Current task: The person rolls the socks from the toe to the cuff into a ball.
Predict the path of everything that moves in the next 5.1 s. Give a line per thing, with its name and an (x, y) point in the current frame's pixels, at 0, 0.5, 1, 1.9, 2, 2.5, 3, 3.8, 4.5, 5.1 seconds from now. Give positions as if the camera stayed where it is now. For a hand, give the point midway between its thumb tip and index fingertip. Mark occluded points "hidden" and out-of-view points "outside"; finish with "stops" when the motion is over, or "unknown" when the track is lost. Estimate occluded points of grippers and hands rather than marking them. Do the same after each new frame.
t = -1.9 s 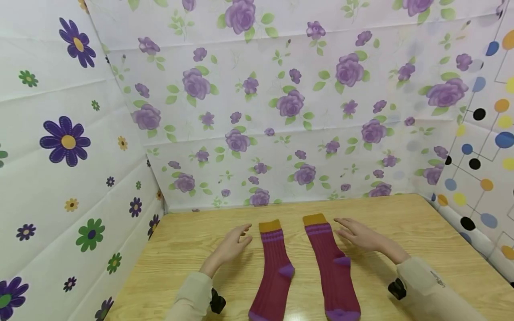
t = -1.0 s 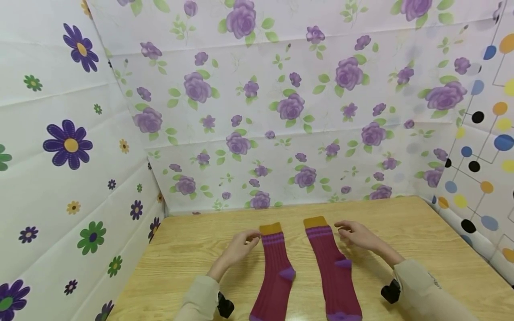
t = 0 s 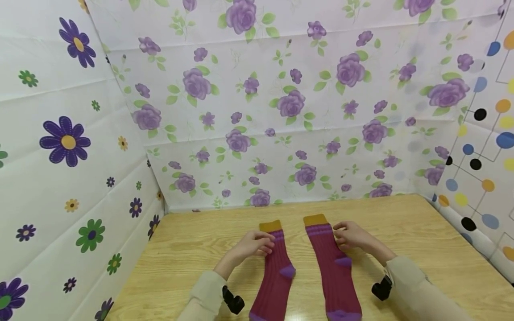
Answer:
magenta sock with mustard cuff: (333, 268) (333, 268) (333, 268) (332, 268) (332, 268) (331, 269) (329, 268) (324, 262) (324, 260) (321, 256)
left hand: (269, 237) (278, 239) (289, 242) (301, 251) (302, 252) (307, 254) (310, 255) (318, 266) (319, 269) (319, 273)
right hand: (329, 228) (329, 231) (327, 232) (321, 236) (320, 235) (317, 233) (318, 225) (320, 215) (316, 212) (317, 207)

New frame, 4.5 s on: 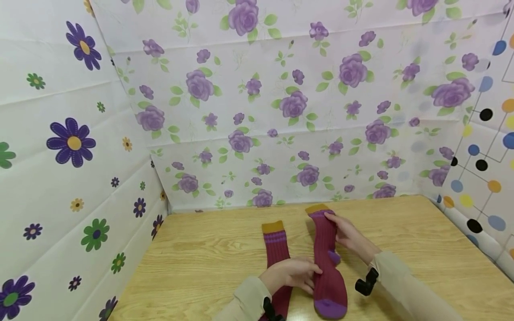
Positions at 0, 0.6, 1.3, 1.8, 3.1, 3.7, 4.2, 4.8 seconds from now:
magenta sock with mustard cuff: (326, 261) (323, 257) (317, 257) (310, 257) (295, 262) (285, 265) (281, 266) (279, 267)
left hand: (321, 270) (321, 274) (312, 281) (303, 285) (282, 290) (273, 294) (262, 302) (259, 306)
right hand: (319, 213) (320, 208) (316, 206) (309, 207) (296, 208) (286, 211) (278, 217) (276, 222)

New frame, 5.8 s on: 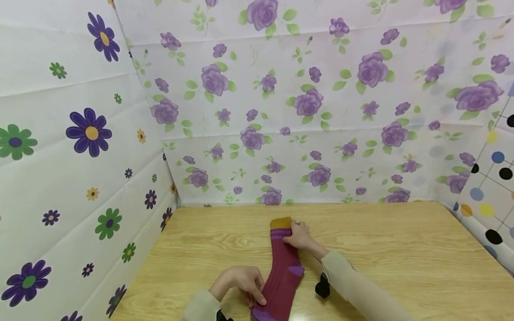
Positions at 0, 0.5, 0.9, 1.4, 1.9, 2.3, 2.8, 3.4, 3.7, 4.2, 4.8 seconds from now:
left hand: (257, 296) (259, 294) (261, 292) (269, 276) (274, 278) (276, 292) (273, 314) (272, 316) (274, 309) (274, 306) (273, 311)
right hand: (285, 227) (284, 236) (279, 242) (274, 249) (275, 257) (278, 273) (278, 293) (277, 316) (275, 313) (275, 308) (277, 308)

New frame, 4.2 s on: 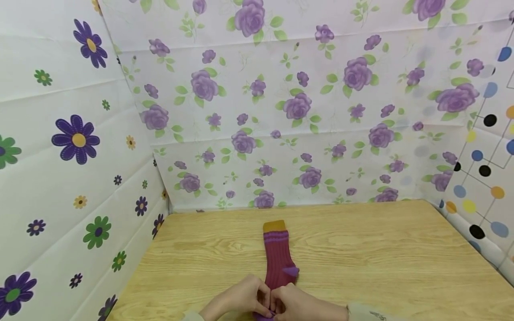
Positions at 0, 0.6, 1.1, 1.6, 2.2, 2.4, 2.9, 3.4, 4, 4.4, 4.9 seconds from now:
magenta sock with mustard cuff: hidden hidden hidden (277, 301) (275, 311) (278, 311) (276, 306) (274, 300) stops
left hand: (268, 308) (266, 313) (267, 310) (267, 302) (270, 298) (273, 303) (271, 300) (274, 292) (273, 288) (273, 287) (272, 283)
right hand: (269, 311) (270, 311) (268, 307) (269, 306) (275, 299) (276, 299) (278, 297) (277, 297) (276, 290) stops

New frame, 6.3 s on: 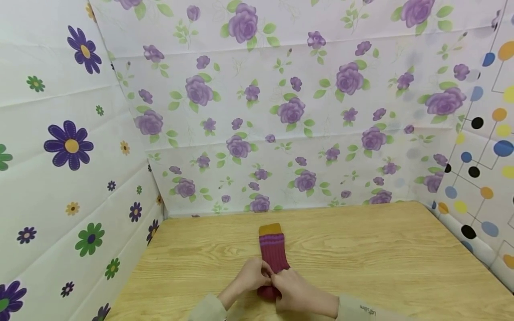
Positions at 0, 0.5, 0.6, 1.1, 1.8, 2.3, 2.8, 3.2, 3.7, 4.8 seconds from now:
magenta sock with mustard cuff: (268, 293) (270, 291) (270, 290) (276, 287) (274, 285) (273, 283) (274, 283) (273, 282) (274, 279) (281, 279)
right hand: (275, 290) (276, 287) (276, 287) (277, 283) (278, 283) (276, 273) (275, 279) (277, 278) (277, 273) (280, 272)

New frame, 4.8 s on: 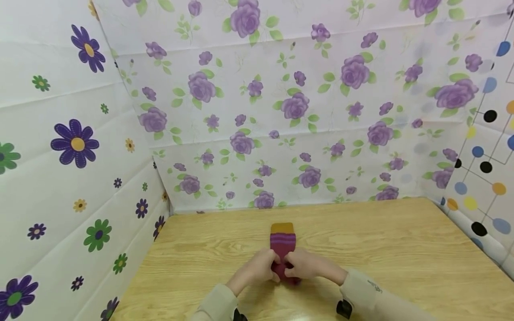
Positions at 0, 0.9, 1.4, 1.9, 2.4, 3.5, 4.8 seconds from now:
magenta sock with mustard cuff: (285, 276) (286, 274) (285, 270) (284, 269) (284, 267) (285, 265) (279, 263)
left hand: (277, 272) (279, 268) (277, 270) (277, 268) (275, 262) (278, 258) (275, 252)
right hand: (284, 269) (281, 271) (283, 268) (285, 265) (287, 259) (282, 256) (284, 256)

